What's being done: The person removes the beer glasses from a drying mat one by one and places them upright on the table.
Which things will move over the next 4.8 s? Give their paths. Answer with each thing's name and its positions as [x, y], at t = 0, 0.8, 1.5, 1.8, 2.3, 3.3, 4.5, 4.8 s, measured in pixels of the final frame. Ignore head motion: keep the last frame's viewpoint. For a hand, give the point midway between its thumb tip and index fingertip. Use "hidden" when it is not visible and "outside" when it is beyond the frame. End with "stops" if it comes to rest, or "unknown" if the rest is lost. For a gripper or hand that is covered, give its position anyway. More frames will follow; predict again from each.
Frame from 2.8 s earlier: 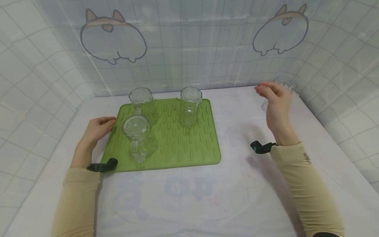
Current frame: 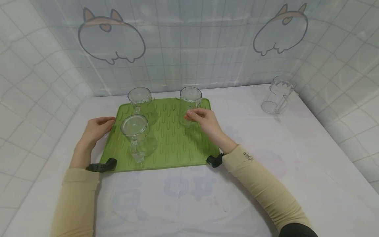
clear glass beer mug: [189, 107] [190, 107] [191, 107] [189, 107] [191, 106] [197, 104] stops
right hand: [182, 113] [181, 113] [183, 113] [182, 114] [183, 112] [189, 111] [189, 115] [188, 117]

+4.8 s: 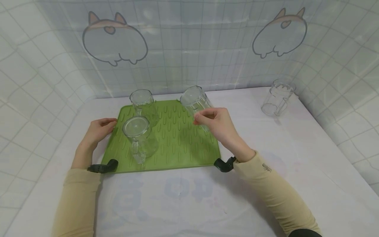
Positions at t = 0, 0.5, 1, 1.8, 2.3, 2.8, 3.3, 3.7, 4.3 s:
left hand: [108, 120] [108, 120] [108, 120] [105, 109] [108, 104] [114, 102] [126, 104] [135, 107] [146, 110]
right hand: [189, 118] [190, 118] [189, 119] [189, 120] [188, 120] [188, 121] [187, 123] [186, 124] [184, 127]

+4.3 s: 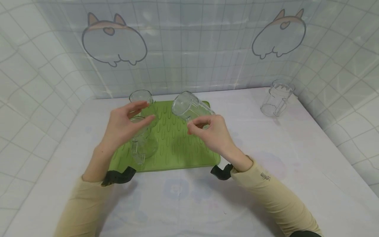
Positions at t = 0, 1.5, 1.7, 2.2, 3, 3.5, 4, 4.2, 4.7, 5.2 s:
clear glass beer mug: [193, 111] [189, 119] [189, 120] [188, 124] [187, 128] [183, 126] [180, 122] [177, 119] [173, 114] [168, 110]
left hand: [145, 111] [167, 120] [167, 120] [168, 122] [170, 126] [168, 127] [163, 121] [160, 119] [153, 114] [146, 109]
right hand: [183, 128] [178, 139] [177, 140] [177, 146] [178, 151] [174, 149] [173, 143] [175, 136] [182, 125] [186, 121]

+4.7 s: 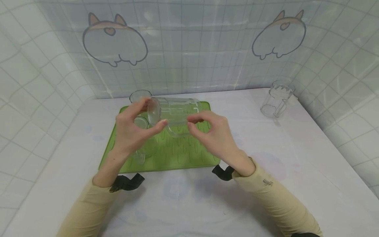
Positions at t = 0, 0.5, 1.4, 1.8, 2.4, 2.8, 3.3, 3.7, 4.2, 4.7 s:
clear glass beer mug: [174, 113] [169, 108] [167, 106] [168, 106] [169, 106] [171, 107] [173, 106] [174, 104] [176, 102] [178, 102]
left hand: [154, 112] [147, 108] [142, 105] [143, 106] [144, 107] [147, 110] [150, 113] [152, 114] [153, 116] [158, 118]
right hand: [183, 123] [187, 120] [185, 124] [184, 126] [185, 124] [187, 126] [189, 122] [192, 117] [194, 114] [195, 115]

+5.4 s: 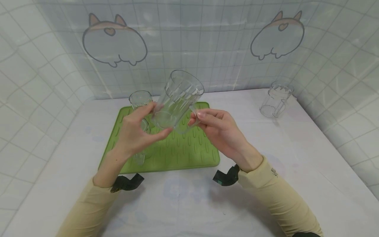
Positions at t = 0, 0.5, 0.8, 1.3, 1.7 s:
clear glass beer mug: [178, 101] [180, 103] [181, 104] [182, 107] [182, 108]
left hand: [159, 119] [162, 121] [157, 115] [122, 97] [99, 93]

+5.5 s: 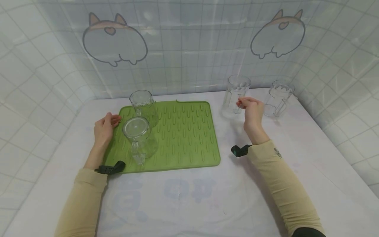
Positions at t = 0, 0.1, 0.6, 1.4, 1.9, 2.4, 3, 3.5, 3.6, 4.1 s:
clear glass beer mug: [236, 95] [237, 95] [245, 97] [254, 97] stops
right hand: [237, 97] [239, 97] [246, 98] [255, 100] [258, 100] [260, 100] [260, 101] [261, 101] [262, 101] [266, 101]

